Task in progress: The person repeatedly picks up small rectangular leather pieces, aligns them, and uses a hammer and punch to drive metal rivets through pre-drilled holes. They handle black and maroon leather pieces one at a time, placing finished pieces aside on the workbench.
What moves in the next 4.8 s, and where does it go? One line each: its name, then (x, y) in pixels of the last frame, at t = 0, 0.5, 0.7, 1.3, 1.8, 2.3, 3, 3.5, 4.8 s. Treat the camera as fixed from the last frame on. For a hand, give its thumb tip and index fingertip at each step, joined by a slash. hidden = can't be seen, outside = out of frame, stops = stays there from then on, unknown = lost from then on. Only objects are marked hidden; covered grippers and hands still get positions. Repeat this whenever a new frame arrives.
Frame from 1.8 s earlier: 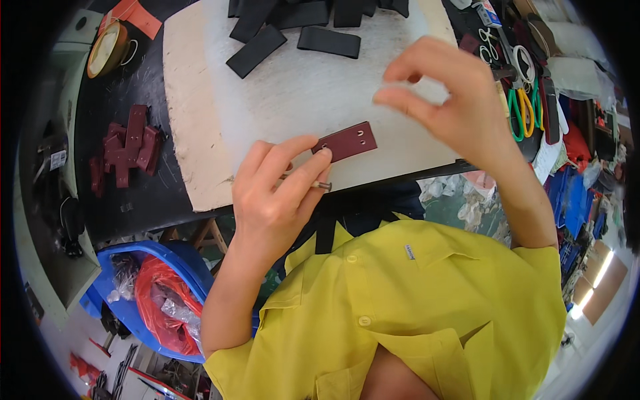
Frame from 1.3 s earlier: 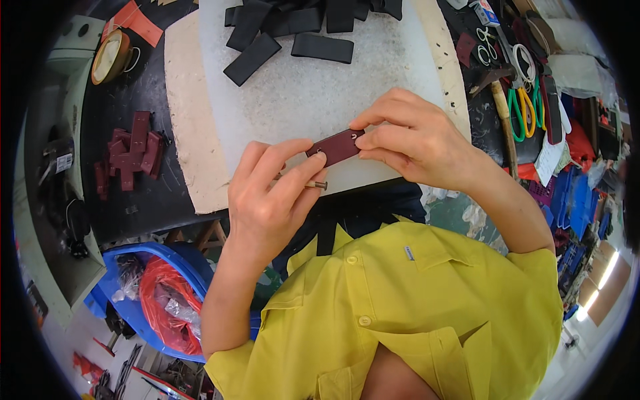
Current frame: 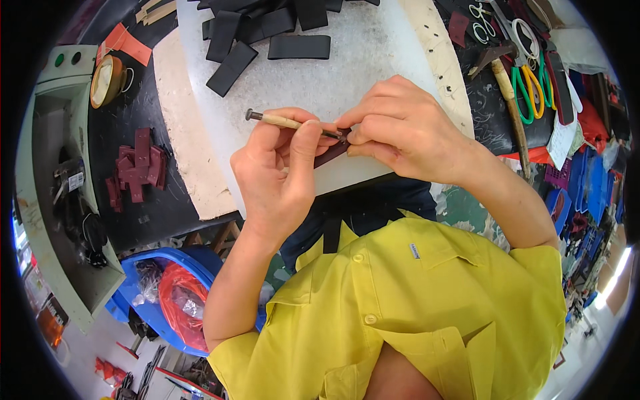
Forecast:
metal hole punch: (290, 123) (302, 129) (302, 135) (340, 126) (342, 116) (279, 120) (328, 117) (340, 106) (271, 152)
wooden-handled hammer: (502, 80) (502, 80) (506, 80) (527, 83) (468, 89) (416, 133) (424, 109) (459, 97) (398, 146)
left hand: (312, 123)/(313, 122) (332, 130)/(318, 139) (330, 132)/(316, 145) (341, 131)/(331, 144) (345, 129)/(334, 136) (309, 119)/(302, 124) (344, 122)/(328, 140) (347, 122)/(333, 131) (290, 151)/(282, 154)
right hand: (358, 149)/(361, 141) (359, 148)/(360, 140) (451, 74)/(453, 64) (506, 105)/(521, 85) (459, 120)/(501, 108) (417, 144)/(439, 130) (424, 127)/(456, 113) (450, 113)/(491, 103) (419, 146)/(431, 132)

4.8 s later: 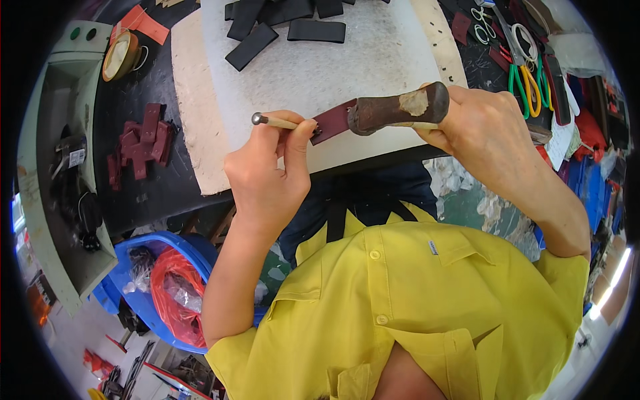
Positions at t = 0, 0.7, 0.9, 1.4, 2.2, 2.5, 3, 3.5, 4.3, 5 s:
maroon leather template with holes: (334, 121) (334, 121) (334, 121) (334, 121) (334, 121) (334, 121) (334, 121) (195, 158) (301, 74) (410, 27)
metal hole punch: (283, 123) (322, 110) (321, 116) (273, 110) (326, 107) (336, 82) (112, 198) hidden hidden (190, 128)
wooden-handled hammer: (408, 116) (436, 45) (388, 105) (386, 110) (401, 31) (507, 45) (489, 58) stops
pile of maroon leather pieces: (141, 144) (141, 144) (141, 144) (141, 144) (141, 144) (141, 144) (141, 144) (156, 114) (137, 84) (137, 84)
black leather strip: (317, 31) (317, 31) (317, 31) (317, 31) (317, 31) (317, 31) (317, 31) (317, 31) (317, 31) (324, 82)
left hand: (302, 124)/(294, 126) (325, 119)/(312, 126) (327, 121)/(315, 130) (293, 108)/(287, 115) (330, 109)/(313, 118) (333, 110)/(315, 102) (114, 186)/(115, 196) (117, 106)/(113, 118) (292, 135)/(263, 103) (215, 96)/(195, 83)
right hand: (425, 126)/(437, 109) (434, 70)/(465, 56) (397, 117)/(423, 102) (407, 124)/(419, 113) (466, 26)/(490, 25) (502, 51)/(511, 47) (399, 76)/(391, 62) (215, 145)/(209, 146) (378, 29)/(378, 15) (402, 161)/(393, 160)

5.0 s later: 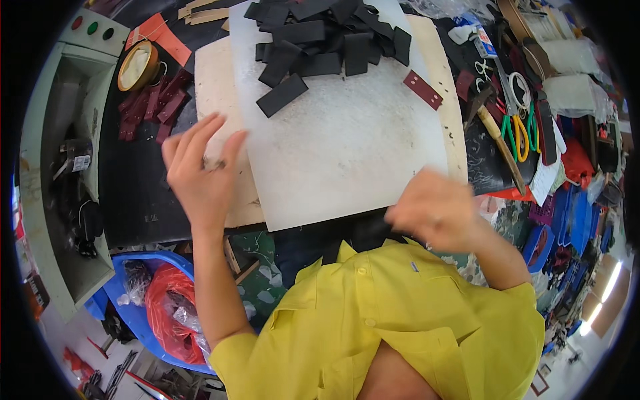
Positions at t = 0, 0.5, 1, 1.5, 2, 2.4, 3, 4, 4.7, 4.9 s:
maroon leather template with holes: (423, 90) (423, 90) (423, 90) (423, 90) (423, 90) (403, 118) (352, 174) stops
metal hole punch: (213, 164) (315, 220) (310, 223) (311, 231) (310, 229) (314, 228) (317, 227) (312, 228) (257, 164) (313, 148)
black leather strip: (343, 139) (345, 174) hidden hidden hidden hidden hidden hidden hidden hidden
black leather strip: (282, 95) (383, 166) (353, 176) (349, 175) (342, 175) (347, 174) hidden hidden hidden hidden
left hand: (238, 135)/(221, 120) (330, 193)/(320, 168) (338, 196)/(317, 164) (329, 195)/(336, 182) (326, 194)/(332, 185) (329, 194)/(334, 184) (334, 193)/(339, 180) (330, 193)/(334, 184) (230, 144)/(251, 137) (331, 148)/(331, 136)
right hand: (404, 213)/(398, 213) (405, 163)/(399, 154) (368, 168)/(367, 161) (380, 156)/(375, 124) (393, 148)/(395, 124) (413, 126)/(406, 116) (365, 168)/(369, 164) (378, 184)/(380, 170) (378, 179)/(385, 174) (377, 179)/(382, 173)

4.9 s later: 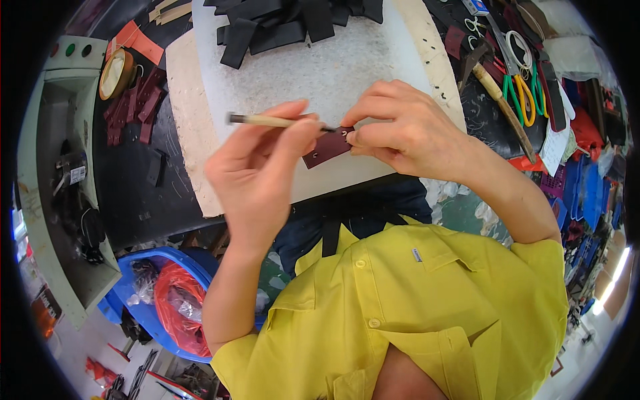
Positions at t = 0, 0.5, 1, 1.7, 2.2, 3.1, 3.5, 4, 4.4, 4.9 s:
maroon leather template with holes: (328, 147) (339, 147) (344, 148) stops
metal hole punch: (277, 122) (302, 130) (314, 136) (356, 118) (340, 131) (327, 116) (343, 107) (291, 121) (270, 147) (292, 145)
wooden-handled hammer: (486, 81) (486, 81) (485, 78) (605, 96) (412, 131) (429, 96) (461, 48) (401, 140) stops
left hand: (295, 119)/(296, 106) (323, 132)/(322, 130) (339, 134)/(325, 146) (355, 128)/(342, 136) (347, 134)/(338, 139) (346, 123)/(329, 131) (348, 119)/(336, 129) (310, 120)/(306, 124) (292, 144)/(288, 145) (307, 148)/(300, 152)
right hand: (362, 150)/(366, 143) (360, 149)/(367, 140) (488, 82)/(497, 74) (471, 140)/(491, 101) (407, 147)/(440, 133) (427, 121)/(456, 105) (454, 84)/(478, 71) (410, 149)/(432, 133) stops

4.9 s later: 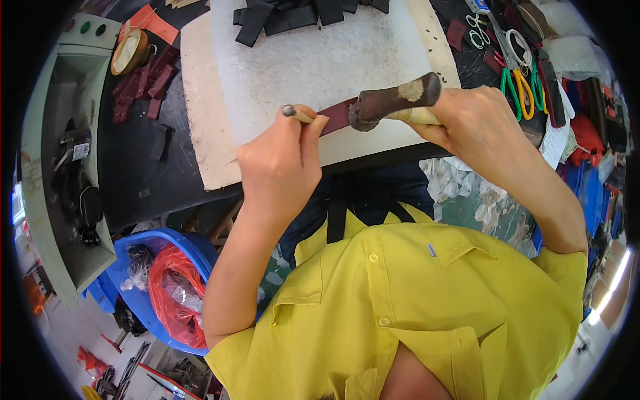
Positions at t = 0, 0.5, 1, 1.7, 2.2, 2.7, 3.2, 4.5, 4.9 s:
maroon leather template with holes: (336, 117) (336, 117) (336, 117) (336, 117) (336, 117) (323, 120) (392, 45) stops
metal hole punch: (299, 115) (323, 101) (277, 103) (304, 105) (336, 95) (233, 113) hidden (299, 155) (303, 159)
wooden-handled hammer: (405, 108) (415, 32) (380, 99) outside (508, 52) (494, 76) stops
black leather strip: hidden hidden hidden hidden hidden (342, 100) (220, 95) (163, 113) (163, 113)
black leather strip: (252, 23) (252, 23) (252, 23) (252, 23) (252, 23) (252, 23) (252, 23) (342, 110) (344, 113)
left hand: (313, 120)/(306, 122) (326, 116)/(314, 122) (294, 102)/(289, 104) (314, 112)/(305, 116) (328, 108)/(319, 109) (257, 111)/(269, 100) (212, 113)/(209, 112) (327, 134)/(298, 86) (323, 136)/(315, 108)
right hand: (417, 121)/(437, 105) (410, 75)/(441, 64) (393, 118)/(411, 101) (456, 36)/(459, 39) (506, 64)/(518, 65) (344, 119)/(342, 110) (379, 11)/outside (357, 98)/(356, 98) (355, 107)/(357, 101)

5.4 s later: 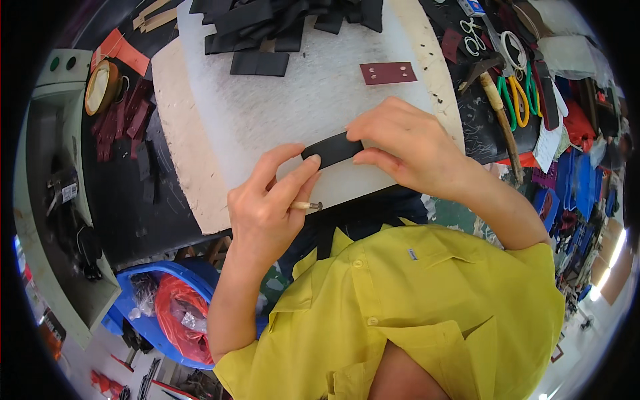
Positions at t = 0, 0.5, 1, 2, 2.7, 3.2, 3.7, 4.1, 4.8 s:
maroon leather template with holes: (388, 73) (387, 71) (334, 149) (334, 148) (332, 149) (330, 150) (328, 150) (338, 150) (344, 145)
metal hole punch: (301, 205) (301, 206) (303, 205) (301, 205) (299, 208) (299, 207) (208, 169) (312, 123) (310, 137)
left hand: (309, 174)/(313, 160) (310, 174)/(312, 162) (316, 173)/(312, 158) (311, 172)/(313, 157) (311, 173)/(312, 157) (311, 172)/(312, 158) (203, 145)/(216, 126) (330, 126)/(326, 112) (333, 138)/(323, 138)
right hand: (363, 160)/(359, 138) (403, 73)/(400, 65) (346, 139)/(350, 135) (365, 158)/(351, 122) (367, 153)/(348, 114) (365, 155)/(366, 143) (364, 153)/(367, 147) (364, 153)/(368, 149) (409, 122)/(410, 107)

